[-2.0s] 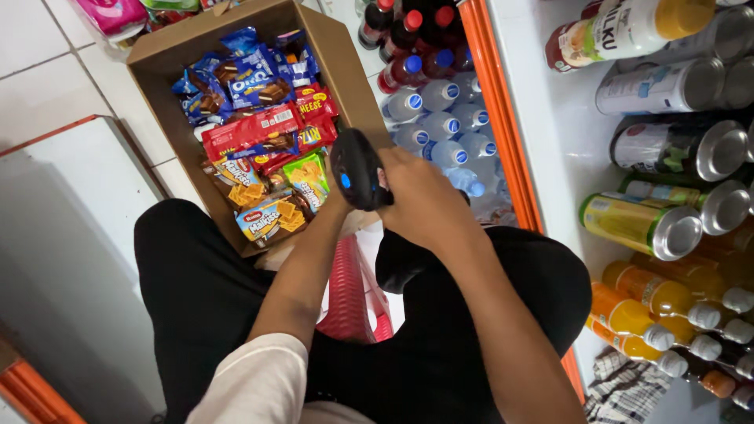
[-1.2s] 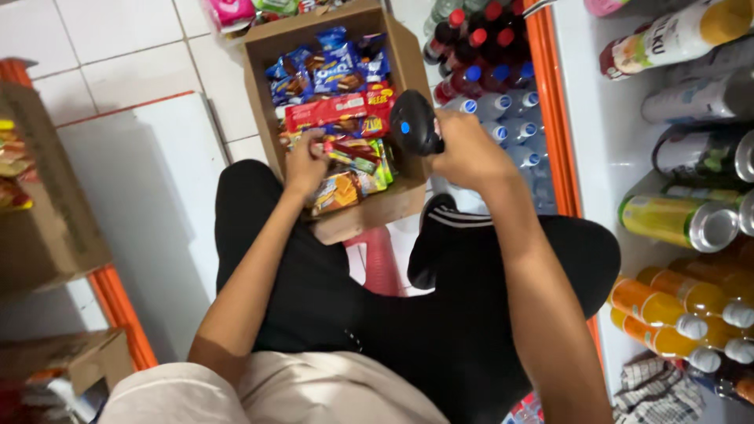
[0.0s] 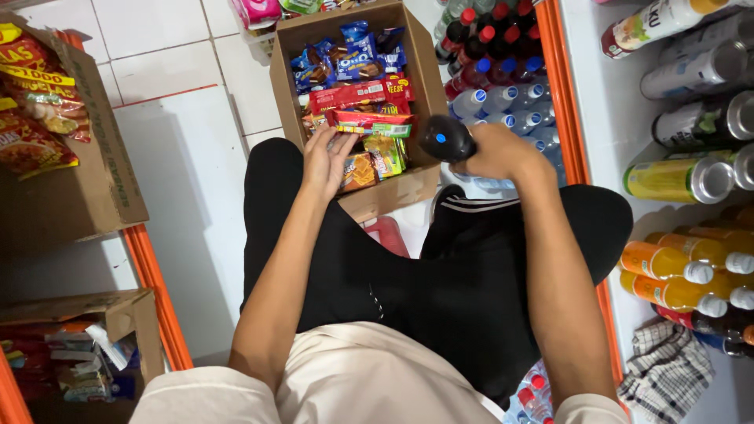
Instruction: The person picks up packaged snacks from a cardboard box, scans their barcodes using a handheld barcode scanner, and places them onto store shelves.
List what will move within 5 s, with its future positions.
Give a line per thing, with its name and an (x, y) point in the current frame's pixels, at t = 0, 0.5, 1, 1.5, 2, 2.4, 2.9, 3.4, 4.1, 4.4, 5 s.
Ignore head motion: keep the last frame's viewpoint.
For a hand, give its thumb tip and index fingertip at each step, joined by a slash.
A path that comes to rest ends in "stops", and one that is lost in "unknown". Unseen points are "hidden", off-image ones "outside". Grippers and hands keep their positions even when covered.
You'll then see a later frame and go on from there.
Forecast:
black handheld barcode scanner: (447, 138) (439, 122) (444, 112) (491, 65) outside outside (726, 73) (512, 85) (393, 181) (401, 166) (431, 154)
red Beng-Beng snack bar: (372, 124) (366, 117) (362, 113) (423, 72) outside outside outside outside hidden hidden hidden
red Beng-Beng snack bar: hidden hidden hidden hidden hidden hidden hidden hidden hidden (348, 151) (369, 142)
left hand: (333, 130)/(335, 126) (330, 131)/(330, 117) (328, 128)/(327, 114) (370, 101)/(374, 94) (638, 93)/(718, 54) outside outside outside (347, 169)/(333, 144) (339, 165)/(333, 147) (359, 149)/(372, 126)
right hand: (457, 170)/(458, 150) (432, 152)/(427, 143) (430, 138)/(428, 130) (478, 62)/(464, 61) outside outside (666, 101)/(662, 81) (489, 119)/(493, 118) (413, 204)/(414, 185) (421, 193)/(421, 174) (447, 179)/(439, 152)

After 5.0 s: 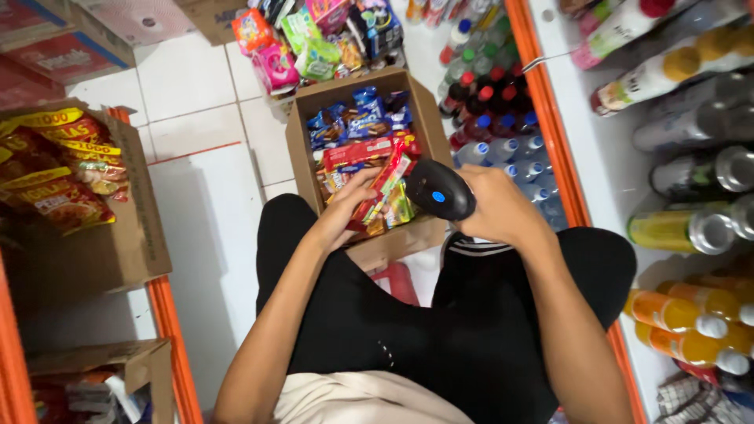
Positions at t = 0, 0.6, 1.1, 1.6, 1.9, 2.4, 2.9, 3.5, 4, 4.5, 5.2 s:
black handheld barcode scanner: (439, 190) (639, 135) outside (566, 180) (499, 164) (455, 142) (447, 142) (445, 144) (453, 145) (464, 137) (439, 175)
red Beng-Beng snack bar: (384, 184) (516, 20) outside hidden hidden hidden hidden hidden hidden hidden hidden
red Beng-Beng snack bar: hidden hidden hidden hidden hidden hidden hidden hidden hidden (415, 192) (363, 190)
left hand: (376, 190)/(387, 170) (480, 76)/(497, 18) outside (399, 142)/(405, 137) (358, 184)/(364, 177) (419, 227)/(414, 224) (428, 211)/(420, 196) (426, 203)/(418, 190) (427, 206)/(425, 200) (416, 209)/(409, 204) (349, 193)/(345, 195)
right hand: (456, 212)/(446, 187) (571, 175)/(590, 141) (696, 181)/(712, 161) (518, 209)/(524, 186) (460, 200)/(467, 178) (443, 161)/(444, 158) (439, 160)/(445, 148) (438, 161)/(445, 147) (446, 163)/(454, 152) (456, 160)/(464, 155) (441, 199)/(442, 192)

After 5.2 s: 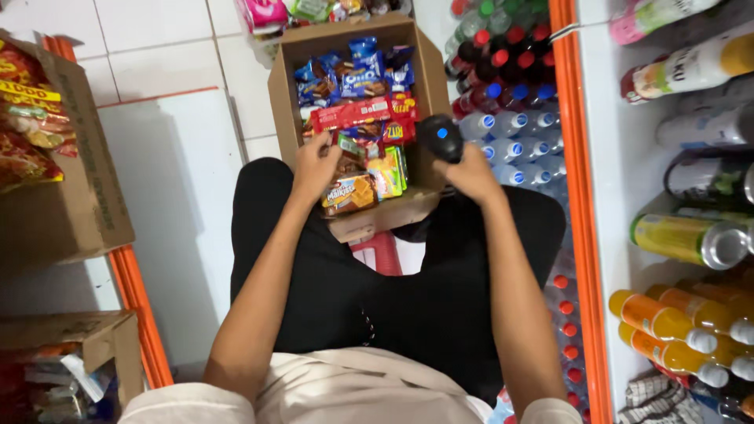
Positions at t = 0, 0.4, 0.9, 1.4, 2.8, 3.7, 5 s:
black handheld barcode scanner: (439, 138) (413, 174) (448, 165) (722, 147) (471, 109) (437, 122) (435, 170)
red Beng-Beng snack bar: (350, 146) (358, 137) (387, 140) (733, 112) hidden hidden hidden
red Beng-Beng snack bar: hidden hidden hidden hidden hidden (357, 176) (370, 134)
left hand: (334, 148)/(329, 149) (331, 139)/(332, 144) (358, 152)/(356, 137) (619, 232)/(698, 191) (402, 81)/(409, 69) (332, 184)/(330, 171) (375, 151)/(364, 124)
right hand: (438, 166)/(440, 158) (395, 193)/(397, 191) (421, 176)/(421, 165) (654, 147)/(651, 136) (446, 125)/(446, 123) (423, 141)/(424, 138) (415, 199)/(411, 181)

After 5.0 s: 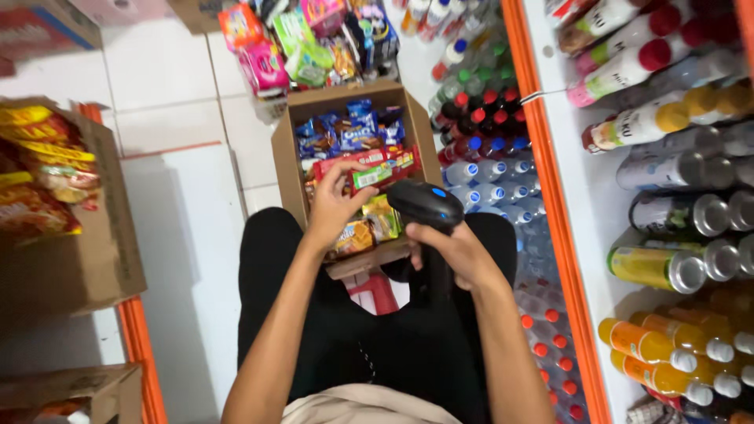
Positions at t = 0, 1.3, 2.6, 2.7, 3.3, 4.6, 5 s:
black handheld barcode scanner: (425, 205) (579, 215) (434, 163) (436, 176) (444, 207) (393, 236) (435, 190)
red Beng-Beng snack bar: (370, 178) (613, 76) hidden hidden hidden hidden hidden
long red Ritz cracker pack: (353, 163) (353, 163) (367, 194) (367, 194) (358, 214) (363, 197) (376, 209)
left hand: (374, 192)/(365, 170) (635, 91)/(619, 74) (372, 197)/(376, 192) (375, 203)/(376, 191) (367, 222)/(362, 210) (369, 222)/(359, 203) (380, 247)/(368, 219)
right hand: (410, 229)/(405, 215) (545, 227)/(547, 207) (424, 180)/(426, 177) (423, 193)/(426, 191) (429, 215)/(427, 217) (409, 251)/(405, 233) (420, 215)/(424, 203)

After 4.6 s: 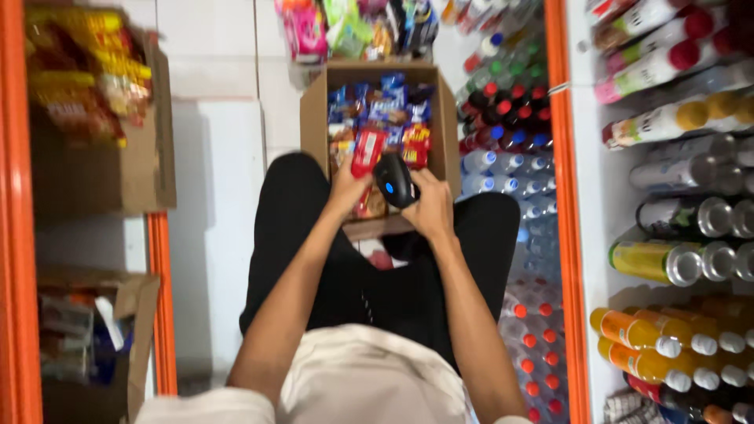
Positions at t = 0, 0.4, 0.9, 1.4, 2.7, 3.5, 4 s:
black handheld barcode scanner: (394, 180) (441, 142) (444, 153) (462, 169) outside (553, 2) (440, 114)
long red Ritz cracker pack: (368, 153) (389, 167) (394, 208) (437, 210) outside outside hidden
left hand: (370, 174)/(364, 154) (379, 190)/(371, 162) (383, 205)/(382, 175) (415, 209)/(413, 181) outside outside (395, 90)/(400, 90)
right hand: (406, 198)/(406, 179) (423, 165)/(428, 155) (425, 166)/(420, 159) (435, 180)/(434, 168) outside (522, 12)/outside (428, 130)/(432, 123)

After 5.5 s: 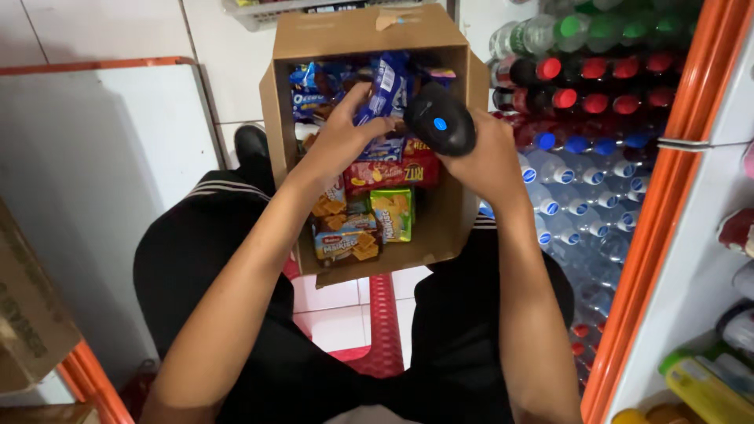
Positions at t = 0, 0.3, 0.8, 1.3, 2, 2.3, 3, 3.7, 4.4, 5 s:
black handheld barcode scanner: (439, 120) (434, 130) (460, 97) (457, 94) (437, 134) (437, 133) (456, 261) outside outside outside
blue Oreo snack pack: (384, 90) (374, 105) (382, 113) (408, 123) (384, 108) (388, 112) (395, 196) (345, 421) outside hidden
left hand: (390, 123)/(388, 98) (369, 131)/(367, 92) (376, 140)/(375, 104) (414, 145)/(405, 109) (391, 121)/(378, 95) (387, 125)/(382, 94) (401, 209)/(400, 175) (357, 418)/outside outside unknown
right hand: (437, 148)/(448, 123) (428, 156)/(438, 130) (433, 121)/(444, 109) (426, 122)/(434, 111) (424, 160)/(440, 136) (426, 162)/(437, 140) (440, 292)/(454, 250) outside outside outside

